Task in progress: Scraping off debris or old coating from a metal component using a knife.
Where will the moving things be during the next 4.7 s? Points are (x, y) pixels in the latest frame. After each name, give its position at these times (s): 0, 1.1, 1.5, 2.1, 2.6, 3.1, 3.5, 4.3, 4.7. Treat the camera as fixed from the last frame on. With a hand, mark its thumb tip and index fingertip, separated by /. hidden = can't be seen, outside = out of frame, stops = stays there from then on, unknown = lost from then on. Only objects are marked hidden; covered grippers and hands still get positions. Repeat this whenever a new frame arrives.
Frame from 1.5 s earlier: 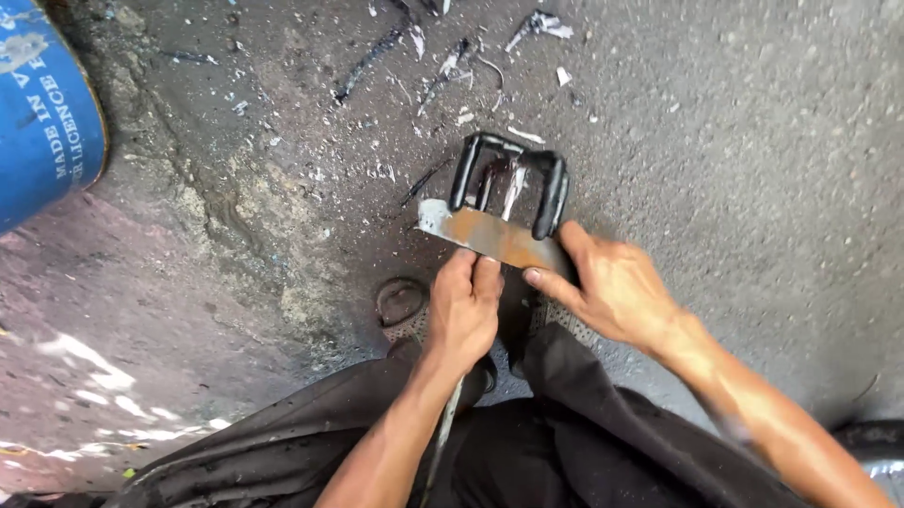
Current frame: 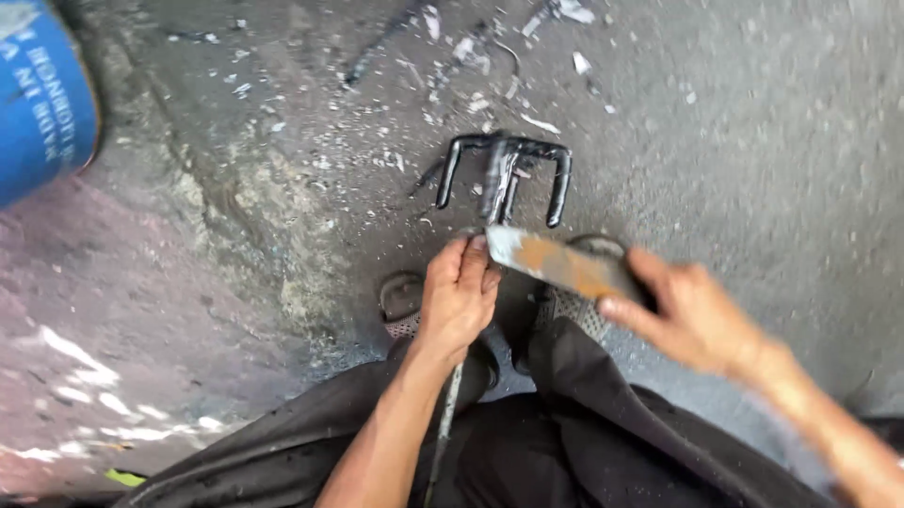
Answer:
rusty broad-bladed knife: (568, 267) (506, 200) (513, 189) (506, 186) (504, 168) (495, 169) (514, 215) (514, 220) (522, 199)
metal rod with black four-pronged head: (497, 205) (472, 220) (471, 214) (478, 208) (477, 198) (473, 201) (491, 226) (502, 188) (503, 223)
left hand: (484, 235)/(496, 253) (461, 195)/(476, 211) (451, 174)/(463, 207) (469, 188)/(467, 206) (458, 184)/(479, 208) (494, 213)/(488, 230) (513, 248)/(499, 241) (489, 227)/(488, 228) (483, 211)/(487, 214)
right hand: (596, 307)/(624, 277) (531, 226)/(578, 194) (541, 215)/(571, 174) (530, 222)/(570, 177) (519, 204)/(545, 141) (520, 206)/(577, 163) (536, 250)/(560, 220) (526, 248)/(544, 219) (534, 234)/(565, 198)

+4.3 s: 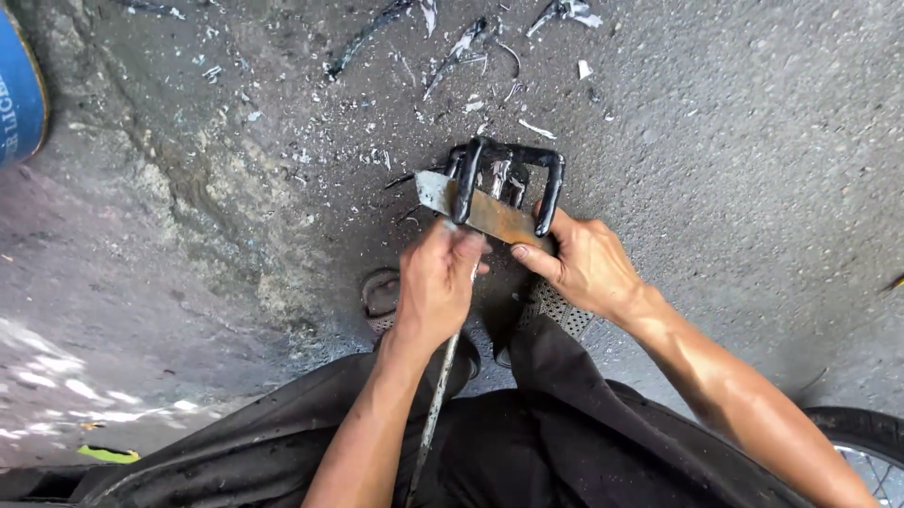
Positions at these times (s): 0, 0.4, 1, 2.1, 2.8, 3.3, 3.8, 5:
rusty broad-bladed knife: (503, 220) (512, 200) (499, 180) (517, 251) (510, 247) (527, 226) (508, 237) (519, 234)
metal rod with black four-pronged head: (494, 189) (493, 225) (486, 212) (495, 226) (501, 218) (508, 184) (485, 201) (480, 227)
left hand: (480, 229)/(478, 229) (473, 211)/(477, 214) (471, 205)/(460, 244) (511, 160)/(502, 164) (517, 149)/(509, 153) (392, 148)/(387, 178) (468, 286)/(482, 308) (469, 290)/(482, 317)
right hand: (515, 249)/(533, 220) (524, 236)/(555, 199) (542, 216)/(578, 165) (558, 286)/(573, 246) (557, 282)/(574, 244) (548, 274)/(571, 216) (594, 271)/(579, 244) (554, 281)/(585, 258)

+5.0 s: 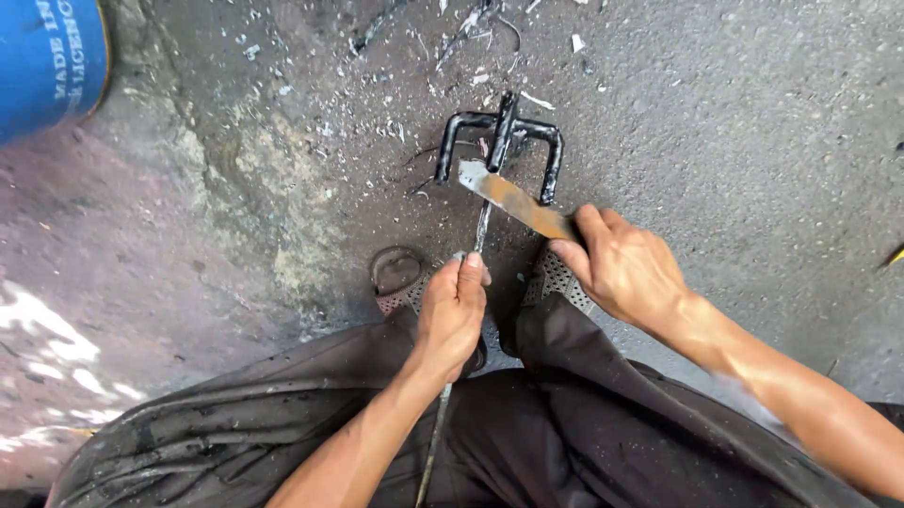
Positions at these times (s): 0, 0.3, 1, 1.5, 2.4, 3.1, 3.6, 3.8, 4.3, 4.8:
rusty broad-bladed knife: (523, 206) (522, 193) (507, 204) (484, 184) (475, 155) (480, 147) (480, 136) (479, 184) (483, 186) (532, 217)
metal rod with black four-pronged head: (486, 207) (491, 206) (468, 211) (476, 195) (474, 185) (480, 174) (478, 177) (482, 159) (485, 164) (485, 180)
left hand: (476, 259)/(487, 288) (482, 262)/(488, 288) (460, 262)/(479, 276) (457, 185)/(461, 187) (436, 164)/(452, 183) (462, 184)/(454, 212) (478, 211)/(476, 217) (477, 208)/(475, 217) (478, 212)/(477, 225) (479, 216)/(485, 240)
right hand: (556, 249)/(586, 229) (551, 230)/(588, 209) (533, 235)/(571, 207) (516, 210)/(542, 187) (501, 188)/(531, 140) (504, 178)/(549, 141) (501, 168)/(552, 146) (498, 222)/(539, 195) (512, 220)/(546, 198) (556, 246)/(597, 228)

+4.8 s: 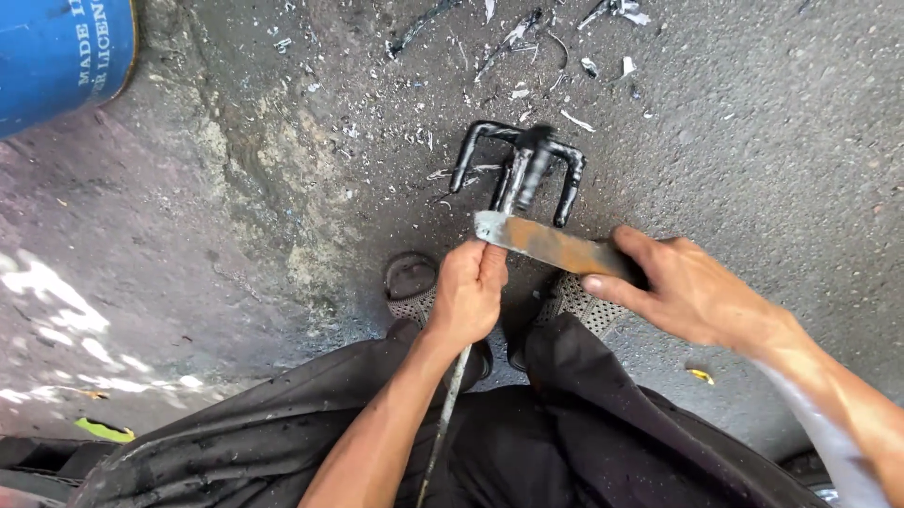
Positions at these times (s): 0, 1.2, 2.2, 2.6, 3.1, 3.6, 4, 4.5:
rusty broad-bladed knife: (559, 248) (519, 157) (647, 251) (699, 206) (584, 242) (554, 263) (547, 272) (592, 211)
metal rod with black four-pronged head: (510, 198) (519, 194) (523, 208) (541, 226) (520, 245) (511, 252) (521, 235) (523, 255)
left hand: (503, 240)/(505, 263) (504, 230)/(507, 235) (473, 191)/(465, 157) (530, 259)/(497, 259) (508, 306)/(494, 298) (502, 298)/(497, 306) (501, 301)/(497, 307) (506, 307)/(501, 306)
right hand: (583, 283)/(627, 266) (542, 202)/(590, 193) (651, 306)/(683, 289) (662, 267)/(655, 253) (616, 305)/(624, 284) (616, 329)/(609, 304) (617, 329)/(613, 312) (627, 273)/(635, 265)

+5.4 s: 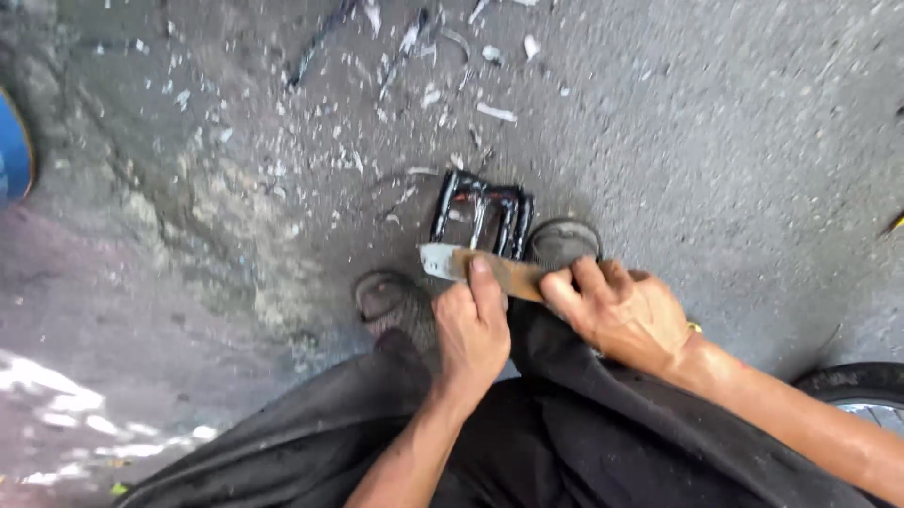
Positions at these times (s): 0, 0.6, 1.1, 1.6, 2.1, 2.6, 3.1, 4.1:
rusty broad-bladed knife: (506, 275) (512, 266) (519, 260) (509, 253) (515, 245) (515, 252) (525, 247) (510, 235)
metal rod with black four-pronged head: (477, 226) (470, 269) (460, 273) (416, 303) stops
left hand: (489, 261)/(494, 294) (493, 252)/(495, 295) (498, 245)/(495, 291) (486, 248)/(498, 265) (497, 239)/(507, 267) (494, 225)/(520, 229) (498, 236)/(511, 243) (486, 210)/(508, 226)
right hand: (572, 294)/(571, 287) (570, 292)/(567, 278) (533, 296)/(554, 236) (531, 291)/(556, 209) (531, 277)/(553, 225) (537, 288)/(557, 208) (543, 268)/(542, 196) (530, 263)/(533, 209)

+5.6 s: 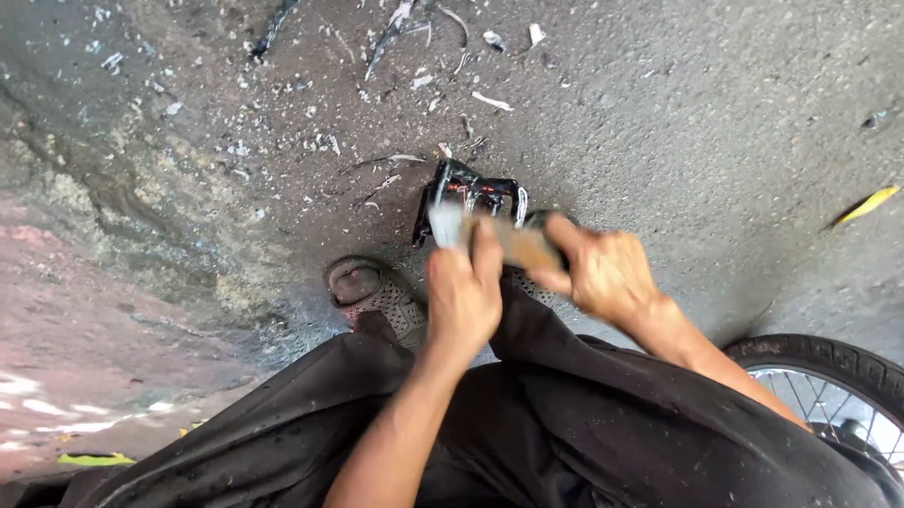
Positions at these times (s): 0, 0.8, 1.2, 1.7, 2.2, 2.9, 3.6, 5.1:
rusty broad-bladed knife: (514, 243) (529, 264) (519, 282) (524, 261) (525, 190) (515, 281) (506, 213) (505, 242)
metal rod with black four-pronged head: (470, 202) (474, 246) (491, 235) stops
left hand: (485, 207)/(490, 235) (467, 319)/(453, 313) (521, 278)/(506, 267) (523, 242)/(515, 259) (511, 177)/(502, 206) (512, 275)/(498, 308) (525, 196)/(517, 218) (491, 241)/(509, 249)
right hand: (525, 275)/(555, 235) (554, 303)/(563, 285) (534, 312)/(547, 293) (531, 294)/(535, 270) (544, 223)/(562, 214) (542, 308)/(564, 284) (538, 245)/(555, 227) (534, 268)/(559, 230)

